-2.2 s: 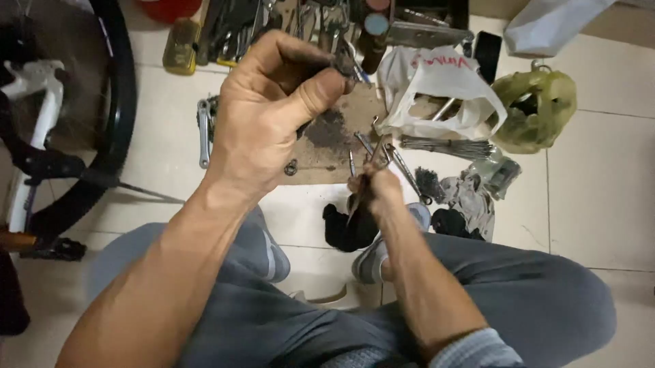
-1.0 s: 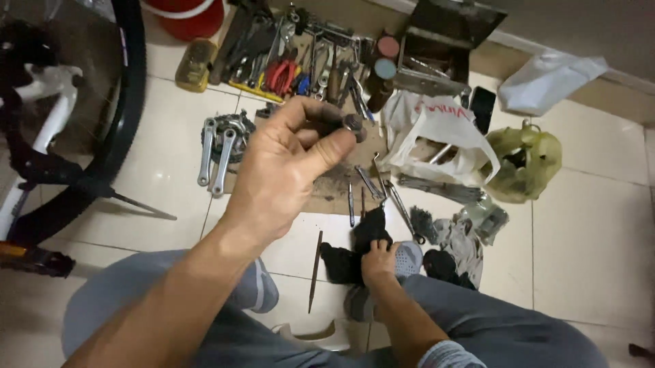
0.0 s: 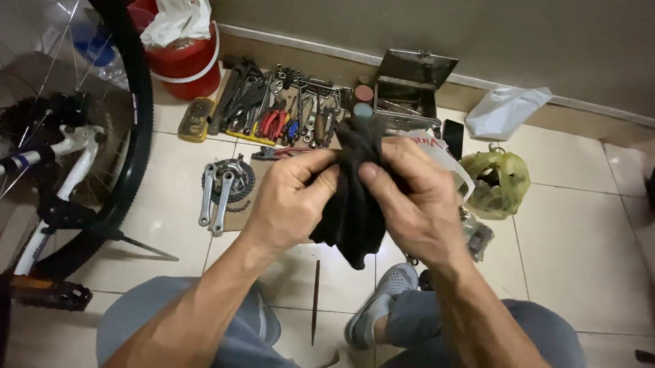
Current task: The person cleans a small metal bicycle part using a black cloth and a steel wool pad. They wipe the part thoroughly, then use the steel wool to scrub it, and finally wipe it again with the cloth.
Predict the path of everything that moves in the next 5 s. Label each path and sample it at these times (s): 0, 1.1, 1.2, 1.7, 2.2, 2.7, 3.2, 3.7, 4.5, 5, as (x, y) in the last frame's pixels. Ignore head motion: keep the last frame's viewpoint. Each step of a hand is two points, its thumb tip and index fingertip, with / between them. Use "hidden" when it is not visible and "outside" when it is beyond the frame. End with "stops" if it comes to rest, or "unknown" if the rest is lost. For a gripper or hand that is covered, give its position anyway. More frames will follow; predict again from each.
dark metal bottom bracket spindle: (330, 167) (326, 149) (333, 143) (352, 161) (346, 155) (362, 162) (352, 158) (362, 163) (356, 171) (365, 170)
black cloth: (355, 199) (355, 200) (362, 200) (371, 211) (384, 210) (383, 216) (374, 211) (376, 211) (379, 214) (378, 206)
left hand: (342, 167)/(361, 163) (345, 153)/(344, 134) (349, 152)/(343, 131) (356, 165)/(353, 154) (358, 174)/(349, 156) (357, 163)/(368, 161) (363, 168)/(359, 157) (364, 161)/(378, 157) (369, 175)/(378, 164) (379, 176)/(379, 161)
right hand: (364, 167)/(356, 147) (376, 159)/(381, 133) (370, 158)/(373, 132) (379, 165)/(381, 134) (382, 160)/(383, 135) (386, 160)/(388, 139) (379, 167)/(376, 141) (397, 164)/(391, 139) (409, 164)/(401, 143) (409, 143)/(401, 132)

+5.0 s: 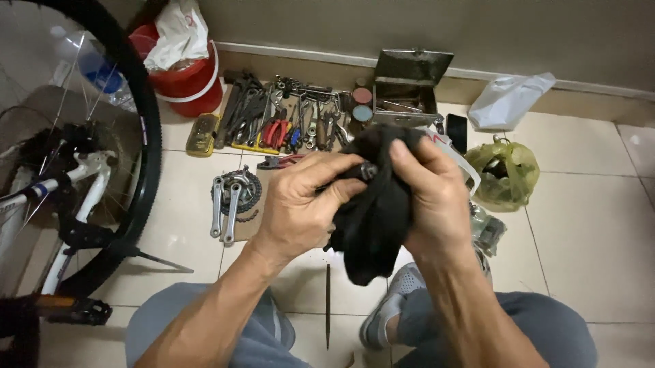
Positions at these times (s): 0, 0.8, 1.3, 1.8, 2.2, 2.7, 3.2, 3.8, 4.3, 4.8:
dark metal bottom bracket spindle: (350, 174) (338, 166) (336, 167) (301, 186) (276, 165) (284, 170) (291, 197) (290, 205) stops
black cloth: (375, 206) (369, 194) (376, 211) (344, 280) (358, 285) stops
left hand: (364, 179)/(363, 164) (346, 168)/(343, 156) (343, 168)/(344, 155) (315, 163)/(319, 162) (289, 144)/(299, 140) (291, 167)/(299, 170) (302, 196)/(306, 196) stops
right hand: (392, 144)/(386, 134) (378, 166)/(378, 151) (398, 148)/(396, 153) (349, 267)/(361, 266) (364, 155)/(365, 159) (327, 145)/(328, 148) (313, 140)/(326, 139) (315, 145)/(322, 146) (308, 141)/(316, 142) (317, 142)/(323, 133)

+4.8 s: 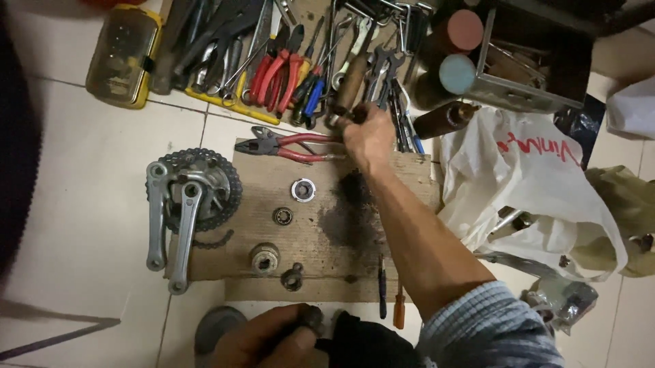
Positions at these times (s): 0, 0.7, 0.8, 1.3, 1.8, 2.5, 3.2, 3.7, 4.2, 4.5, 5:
socket wrench with dark handle: hidden hidden hidden hidden hidden hidden hidden (353, 117) (370, 118) (416, 143) hidden
wooden-handled tool: (352, 80) (354, 88) (354, 88) (354, 88) (354, 88) (330, 72) (330, 81) (338, 96) stops
right hand: (351, 130)/(362, 108) (360, 132)/(365, 141) (353, 129)/(366, 139) (352, 132)/(364, 141) (371, 125)/(374, 119) (321, 92)/(341, 91) (330, 118)/(339, 117) (344, 119)/(345, 118) (385, 100)/(380, 82) (437, 149)/(416, 119) unknown

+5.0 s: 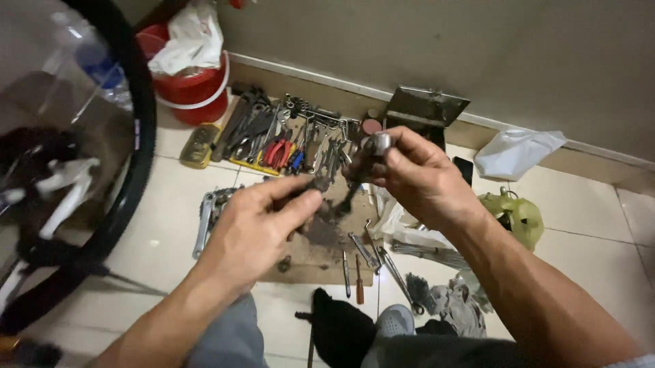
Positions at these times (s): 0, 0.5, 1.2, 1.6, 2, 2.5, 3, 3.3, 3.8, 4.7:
dark metal bottom bracket spindle: (299, 193) (336, 250) (323, 237) (328, 241) (324, 284) (340, 237) (324, 278) (350, 251) (347, 234) (342, 232)
socket wrench with dark handle: (362, 172) (423, 261) (384, 242) (387, 243) (420, 231) (414, 230) (404, 249) (417, 234) (413, 238) (418, 238)
left hand: (317, 200)/(320, 179) (359, 257)/(370, 232) (338, 239)/(343, 213) (342, 240)/(357, 237) (349, 246)/(373, 258) (359, 241)/(349, 228) (350, 255)/(357, 258) (364, 269)/(377, 252) (359, 237)/(349, 227) (362, 242)/(349, 225)
right hand: (385, 154)/(367, 148) (401, 238)/(410, 214) (359, 245)/(360, 217) (369, 246)/(367, 225) (405, 234)/(399, 218) (390, 238)/(386, 205) (392, 258)/(390, 239) (409, 234)/(403, 207) (388, 249)/(385, 219) (397, 247)/(397, 220)

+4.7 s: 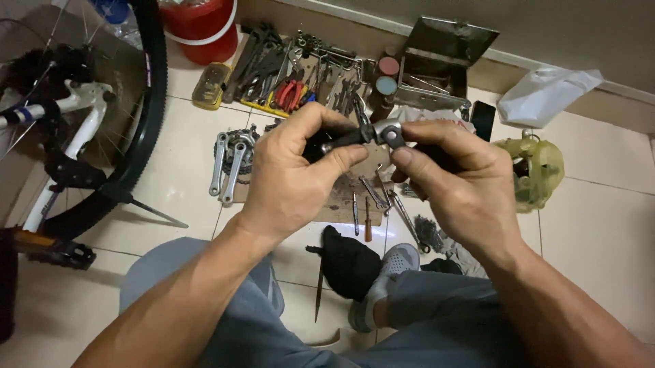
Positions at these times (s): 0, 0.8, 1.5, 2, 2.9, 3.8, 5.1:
dark metal bottom bracket spindle: (346, 140) (348, 142) (338, 147) (349, 151) (334, 152) (291, 155) (333, 114)
socket wrench with dark handle: (420, 148) (428, 142) (401, 159) (437, 154) (426, 154) hidden (336, 274)
steel wool pad: (428, 232) (428, 232) (428, 232) (428, 232) (428, 232) (428, 232) (414, 114)
left hand: (364, 150)/(352, 133) (364, 162)/(366, 147) (366, 162)/(355, 148) (365, 171)/(368, 153) (351, 164)/(362, 147) (303, 142)/(316, 134) (343, 120)/(350, 101)
right hand: (399, 158)/(399, 132) (414, 150)/(419, 122) (381, 164)/(387, 139) (425, 153)/(432, 104) (411, 154)/(411, 111) (310, 290)/(301, 277) (419, 142)/(415, 117)

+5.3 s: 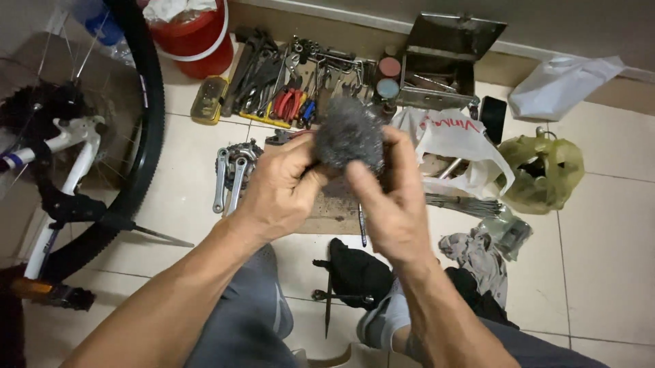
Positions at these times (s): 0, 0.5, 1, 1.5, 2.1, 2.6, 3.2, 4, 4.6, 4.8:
dark metal bottom bracket spindle: (311, 167) (313, 162) (316, 169) (313, 172) (326, 173) (311, 172) (327, 173) (331, 177) (337, 183) (332, 176)
steel wool pad: (349, 136) (356, 139) (356, 138) (360, 154) (369, 160) (362, 161) (401, 161) (406, 160) (395, 166) (403, 168)
left hand: (333, 166)/(347, 152) (333, 160)/(340, 158) (341, 165)/(346, 152) (334, 169)/(338, 150) (329, 177)/(331, 156) (326, 176)/(340, 152) (331, 174)/(345, 164) (338, 179)/(353, 163) (340, 179)/(352, 173) (339, 175)/(349, 170)
right hand: (361, 163)/(363, 138) (379, 151)/(369, 139) (357, 155)/(369, 145) (366, 170)/(396, 109) (374, 155)/(383, 134) (362, 172)/(367, 145) (399, 164)/(402, 141) (403, 165)/(405, 153) (385, 168)/(383, 158) (394, 172)/(394, 158)

